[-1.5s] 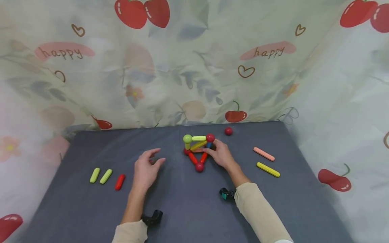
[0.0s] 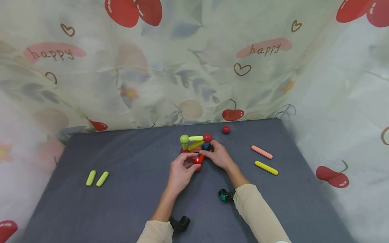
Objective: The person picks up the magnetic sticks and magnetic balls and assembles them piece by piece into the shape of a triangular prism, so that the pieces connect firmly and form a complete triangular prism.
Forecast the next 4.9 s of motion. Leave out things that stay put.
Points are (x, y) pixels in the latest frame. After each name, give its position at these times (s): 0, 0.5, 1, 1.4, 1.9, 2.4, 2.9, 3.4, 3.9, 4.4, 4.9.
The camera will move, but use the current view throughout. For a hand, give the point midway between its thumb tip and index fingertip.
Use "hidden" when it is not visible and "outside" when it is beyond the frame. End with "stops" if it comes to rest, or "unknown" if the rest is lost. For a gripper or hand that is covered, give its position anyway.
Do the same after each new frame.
short red magnetic stick: (197, 160) (196, 163) (196, 163) (195, 163) (196, 163) (196, 165) (195, 165) (201, 158) (206, 152) stops
red magnetic ball: (226, 130) (226, 130) (226, 130) (226, 130) (218, 134) (200, 157) (198, 158) (199, 159) (207, 146) stops
left hand: (199, 158) (199, 163) (198, 163) (199, 163) (199, 163) (198, 162) (196, 161) (187, 147) (185, 155) stops
right hand: (202, 147) (203, 147) (222, 129) (223, 128) (215, 133) (198, 156) (197, 158) (197, 166) (205, 157) (216, 149) (246, 155)

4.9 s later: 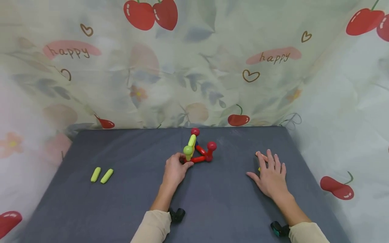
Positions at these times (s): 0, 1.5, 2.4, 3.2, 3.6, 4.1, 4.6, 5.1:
long yellow magnetic stick: hidden (210, 125) (198, 151) (201, 153) stops
short lime green magnetic stick: (107, 176) (107, 176) (107, 176) (107, 176) (107, 176) (107, 176) (110, 175) (161, 143)
left hand: (189, 158) (190, 158) (190, 159) (191, 157) (180, 156) (117, 167) (113, 172) (163, 142)
right hand: (250, 160) (209, 127) (196, 151) (205, 152) stops

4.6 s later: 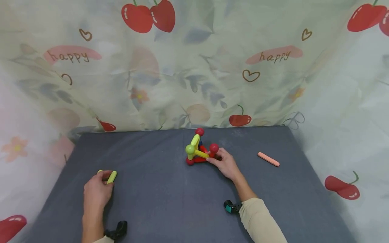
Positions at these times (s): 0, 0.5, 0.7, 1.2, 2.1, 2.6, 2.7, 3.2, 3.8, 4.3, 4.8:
short red magnetic stick: (213, 154) (213, 154) (213, 154) (213, 154) (213, 154) (205, 158) (203, 159) (194, 164) (188, 159) stops
red magnetic ball: (214, 148) (214, 148) (214, 148) (214, 148) (214, 148) (209, 156) (207, 158) (194, 158) (187, 153) stops
long yellow magnetic stick: (202, 154) (202, 154) (202, 154) (202, 154) (202, 154) (199, 157) (198, 157) (196, 155) (192, 152) (193, 149) (193, 149)
short lime green magnetic stick: (112, 178) (161, 145) (183, 139) (201, 145) (202, 149) (199, 150) (198, 150) (193, 147) (190, 143) stops
long pink magnetic stick: (269, 159) (269, 159) (269, 159) (269, 159) (269, 159) (269, 159) (269, 159) (269, 159) (266, 157) (263, 156) (243, 143)
left hand: (114, 174) (164, 144) (186, 139) (202, 145) (197, 147) (196, 154) (197, 153) (198, 152) (192, 158) stops
right hand: (207, 155) (207, 156) (207, 155) (207, 156) (208, 156) (207, 165) (206, 167) (201, 175) (247, 156) (261, 154) (240, 143)

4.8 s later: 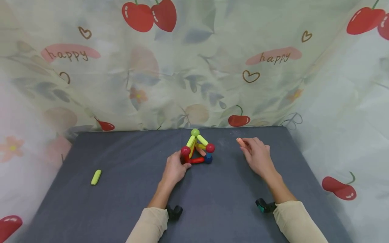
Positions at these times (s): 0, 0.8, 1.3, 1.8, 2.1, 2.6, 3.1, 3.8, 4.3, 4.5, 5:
short lime green magnetic stick: (96, 177) (96, 177) (96, 177) (96, 177) (96, 177) (96, 177) (96, 177) (96, 177) (102, 173) (121, 156) (191, 142)
long pink magnetic stick: (242, 143) (197, 137) (195, 150) (194, 154) (194, 154) (197, 154) stops
left hand: (189, 158) (189, 158) (190, 158) (189, 159) (189, 160) (190, 160) (173, 156) (98, 171) (102, 172) (121, 158) (188, 145)
right hand: (239, 144) (196, 138) (196, 150) (194, 153) (194, 154) (201, 146) (204, 157) stops

